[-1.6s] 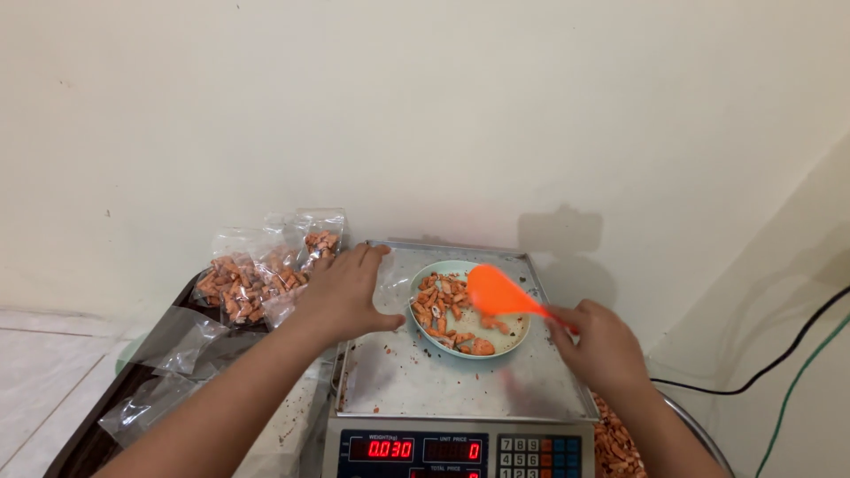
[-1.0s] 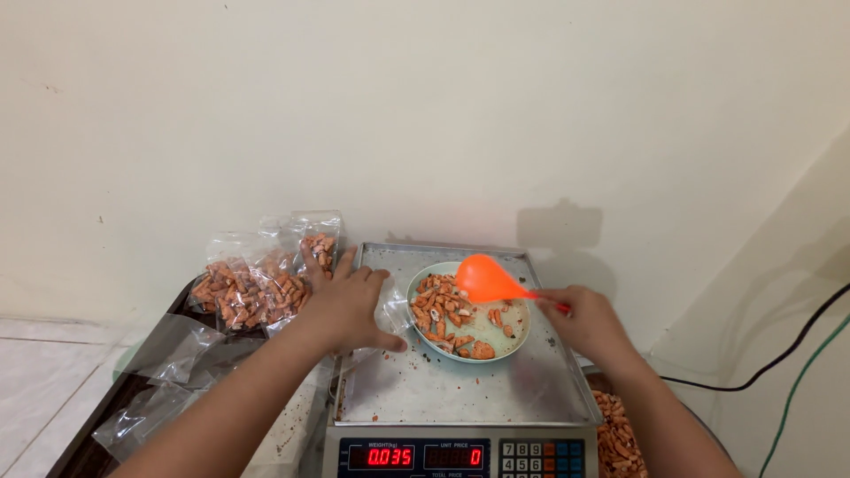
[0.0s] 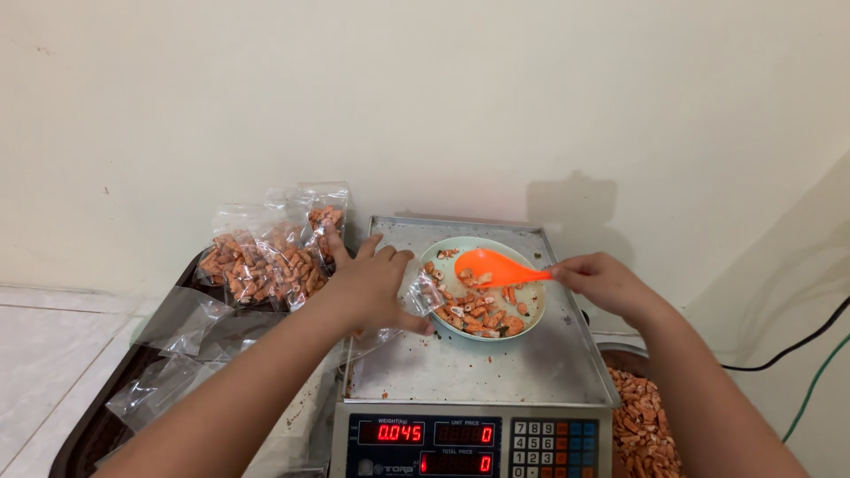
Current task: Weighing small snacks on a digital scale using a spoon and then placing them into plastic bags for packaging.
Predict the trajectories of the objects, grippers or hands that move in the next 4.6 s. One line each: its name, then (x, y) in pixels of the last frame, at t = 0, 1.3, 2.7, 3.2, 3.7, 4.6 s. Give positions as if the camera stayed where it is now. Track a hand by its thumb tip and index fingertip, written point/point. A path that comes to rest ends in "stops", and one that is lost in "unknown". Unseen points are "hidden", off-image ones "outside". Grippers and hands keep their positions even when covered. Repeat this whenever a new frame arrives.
orange plastic spoon: (495, 271) (496, 287) (491, 268) (483, 290) (524, 276) (488, 277)
clear plastic bag: (404, 305) (394, 283) (408, 308) (388, 297) (396, 309) (407, 313)
portion of small orange snacks: (469, 305) (472, 322) (472, 322) (472, 322) (472, 322) (470, 309)
left hand: (436, 328)/(407, 256) (424, 304)/(400, 233) (454, 331)/(424, 257) (434, 305)/(398, 237) (434, 334)/(403, 258) (454, 339)/(421, 260)
right hand: (559, 275)/(551, 274) (557, 303)/(555, 294) (555, 299)/(549, 290) (551, 319)/(544, 303) (578, 301)/(574, 292) (555, 308)/(549, 299)

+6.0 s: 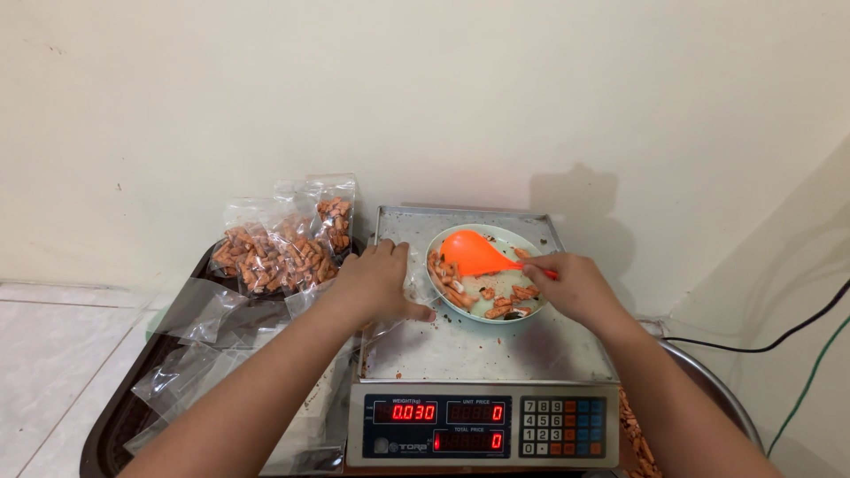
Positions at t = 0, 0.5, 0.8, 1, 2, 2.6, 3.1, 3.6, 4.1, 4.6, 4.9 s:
orange plastic spoon: (479, 256) (504, 278) (496, 291) (491, 291) (476, 250) (486, 287) (488, 304) (471, 333) (454, 266) (557, 242) (539, 273)
clear plastic bag: (405, 295) (409, 310) (409, 319) (407, 327) (401, 302) (354, 277) (340, 306) (350, 313) (378, 319) (366, 293) (385, 312)
portion of small orange snacks: (473, 295) (485, 304) (470, 299) (464, 295) (499, 285) (499, 285) (499, 285) (499, 285) (499, 285) (499, 285) (481, 294)
left hand: (435, 316)/(402, 250) (442, 334)/(415, 261) (445, 344)/(420, 268) (447, 343)/(421, 270) (455, 311)/(418, 233) (404, 272)/(376, 200) (394, 322)/(376, 237) (401, 332)/(381, 248) (434, 329)/(407, 245) (416, 298)/(387, 226) (431, 337)/(396, 260)
right hand: (532, 271)/(526, 263) (567, 292)/(560, 283) (561, 302)/(552, 298) (556, 298)/(546, 297) (541, 295)/(532, 270) (567, 314)/(552, 298) (563, 323)/(546, 308) (548, 334)/(531, 332) (530, 303)/(515, 282) (621, 267)/(612, 258) (616, 287)/(599, 275)

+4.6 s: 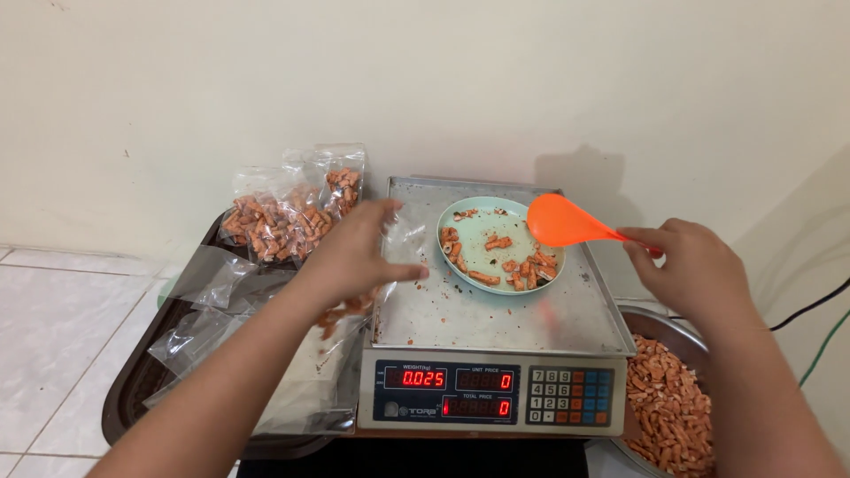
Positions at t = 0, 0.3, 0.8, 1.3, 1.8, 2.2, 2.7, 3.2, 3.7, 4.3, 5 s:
orange plastic spoon: (568, 223) (549, 255) (506, 267) (518, 244) (490, 220) (561, 209) (507, 250) (493, 263) (485, 254) (473, 215) (556, 195)
clear plastic bag: (373, 272) (392, 292) (397, 305) (422, 288) (421, 285) (393, 273) (379, 288) (396, 295) (413, 291) (405, 265) (366, 232)
portion of small orange snacks: (507, 267) (493, 272) (472, 266) (479, 249) (458, 255) (461, 253) (461, 253) (457, 255) (453, 265) (434, 237) (367, 260)
left hand: (424, 277)/(395, 205) (438, 318)/(403, 240) (455, 316)/(417, 251) (467, 313)/(430, 243) (474, 295)/(437, 213) (435, 279)/(414, 215) (447, 313)/(419, 240) (460, 313)/(424, 251) (463, 311)/(424, 252) (455, 273)/(417, 202) (416, 206)/(379, 148)
right hand: (634, 249)/(625, 240) (628, 269)/(610, 258) (574, 282)/(563, 277) (593, 268)/(582, 264) (561, 269)/(553, 249) (614, 238)/(612, 229) (566, 275)/(560, 263) (552, 288)/(545, 279) (550, 287)/(539, 272) (535, 281)/(525, 253) (606, 246)/(605, 230)

